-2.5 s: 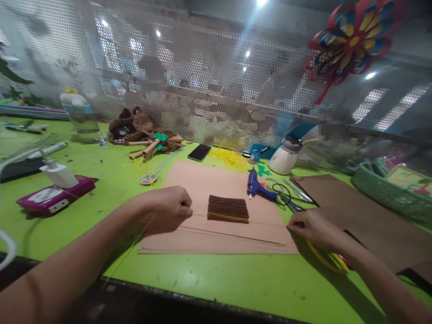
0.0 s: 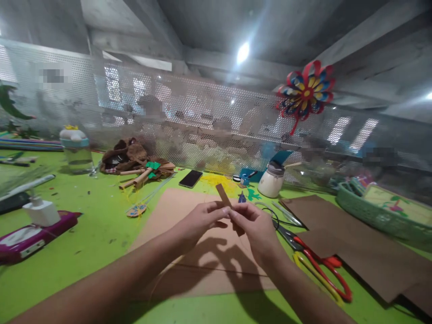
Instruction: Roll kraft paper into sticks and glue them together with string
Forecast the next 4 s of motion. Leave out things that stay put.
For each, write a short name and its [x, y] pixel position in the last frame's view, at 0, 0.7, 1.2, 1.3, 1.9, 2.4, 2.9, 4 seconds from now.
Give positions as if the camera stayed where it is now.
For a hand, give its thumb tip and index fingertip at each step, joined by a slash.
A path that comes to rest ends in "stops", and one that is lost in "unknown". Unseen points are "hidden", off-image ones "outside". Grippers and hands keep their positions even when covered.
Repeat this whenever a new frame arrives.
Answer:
pleated brown kraft paper: [227, 205] [220, 219] [221, 226] [224, 230] [224, 230] [224, 232] [228, 229] [227, 233]
yellow string: hidden [214, 229] [214, 277] [214, 283] [207, 264] [207, 264] hidden [226, 232]
left hand: [232, 211]/[238, 213] [221, 210]/[224, 213] [225, 218]/[224, 224] [227, 221]/[226, 227] [228, 224]/[228, 231] [228, 225]/[228, 232] [230, 235]/[232, 240] [230, 231]/[232, 238]
right hand: [231, 210]/[231, 212] [217, 237]/[219, 245] [235, 233]/[232, 231] [242, 229]/[237, 223] [241, 232]/[233, 221] [236, 239]/[229, 224] [231, 242]/[226, 231] [241, 228]/[235, 214]

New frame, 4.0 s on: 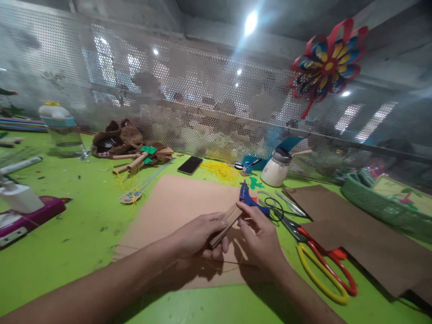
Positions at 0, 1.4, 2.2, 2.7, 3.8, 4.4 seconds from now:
pleated brown kraft paper: [227, 225] [222, 210] [215, 206] [219, 209] [220, 213] [221, 216]
yellow string: [226, 224] [221, 209] [215, 204] [219, 208] [221, 208] [223, 212]
blue hot glue gun: [248, 197] [244, 199] [258, 208] [256, 206] [260, 207] [260, 207]
left hand: [231, 224]/[233, 230] [221, 216]/[224, 224] [217, 209]/[220, 216] [222, 211]/[224, 214] [220, 211]/[226, 219] [225, 213]/[227, 222]
right hand: [243, 219]/[236, 205] [254, 208]/[249, 203] [259, 213]/[251, 219] [255, 214]/[249, 219] [264, 212]/[255, 215] [264, 212]/[255, 212]

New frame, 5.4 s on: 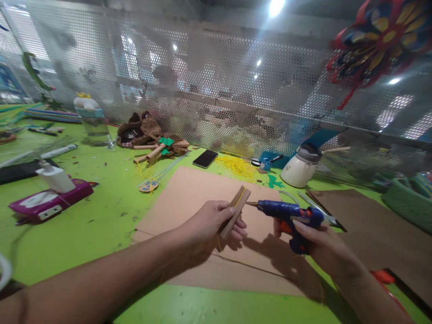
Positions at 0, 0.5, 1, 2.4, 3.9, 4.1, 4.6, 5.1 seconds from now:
pleated brown kraft paper: [236, 212] [228, 205] [229, 207] [230, 210] [231, 210] [231, 210] [231, 211] [234, 214]
yellow string: [238, 203] [226, 206] [226, 210] [227, 213] [225, 219] [225, 220] [225, 222] [225, 229]
blue hot glue gun: [293, 216] [276, 225] [272, 223] [275, 225] [275, 233] [276, 230] [278, 227] [275, 223]
left hand: [239, 209]/[243, 221] [232, 204]/[234, 208] [231, 206]/[233, 208] [234, 210]/[238, 214] [236, 210]/[238, 212] [236, 211]/[238, 215] [237, 211]/[239, 216] [238, 213]/[241, 220]
right hand: [294, 223]/[281, 222] [273, 231]/[270, 243] [269, 229]/[268, 241] [272, 232]/[273, 245] [275, 240]/[265, 237] [276, 238]/[270, 243] [278, 235]/[279, 247] [276, 230]/[274, 242]

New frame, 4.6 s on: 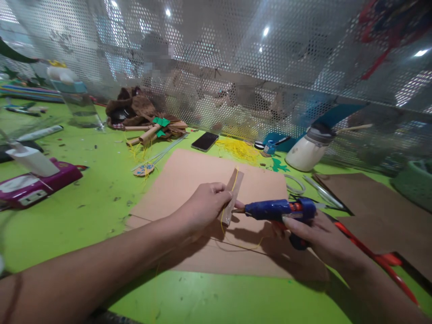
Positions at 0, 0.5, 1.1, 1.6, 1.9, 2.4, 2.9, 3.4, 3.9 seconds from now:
right hand: [283, 221]/[284, 233] [281, 216]/[279, 228] [283, 226]/[281, 232] [283, 221]/[279, 232] [286, 218]/[281, 230] [284, 218]/[280, 228] [285, 216]/[280, 225] stops

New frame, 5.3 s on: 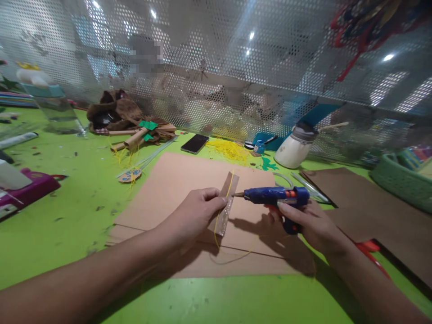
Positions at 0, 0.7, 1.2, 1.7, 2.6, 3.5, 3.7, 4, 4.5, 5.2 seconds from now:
blue hot glue gun: [279, 198] [280, 190] [281, 190] [281, 191] [282, 190] [282, 194] [282, 191] [280, 197] [287, 188] [282, 196]
right hand: [279, 206]/[274, 214] [277, 197]/[273, 211] [279, 197]/[272, 207] [278, 198]/[276, 211] [281, 196]/[280, 211] [279, 202]/[282, 215] [280, 199]/[280, 213] [279, 205]/[280, 218] [285, 195]/[278, 203] [283, 202]/[276, 213]

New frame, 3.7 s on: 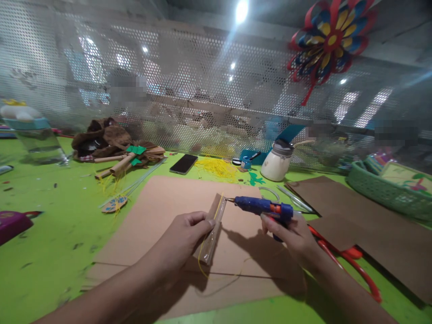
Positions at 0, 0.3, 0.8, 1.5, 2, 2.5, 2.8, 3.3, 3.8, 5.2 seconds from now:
blue hot glue gun: [266, 209] [265, 215] [270, 206] [266, 215] [265, 219] [271, 206] [270, 206] [266, 210] [267, 208] [259, 227]
right hand: [264, 218]/[267, 232] [263, 224]/[267, 236] [269, 212]/[264, 221] [267, 221]/[263, 232] [264, 226]/[264, 238] [269, 212]/[262, 218] [269, 213]/[262, 218] [265, 216]/[259, 225] [266, 214]/[260, 220] [259, 237]/[260, 247]

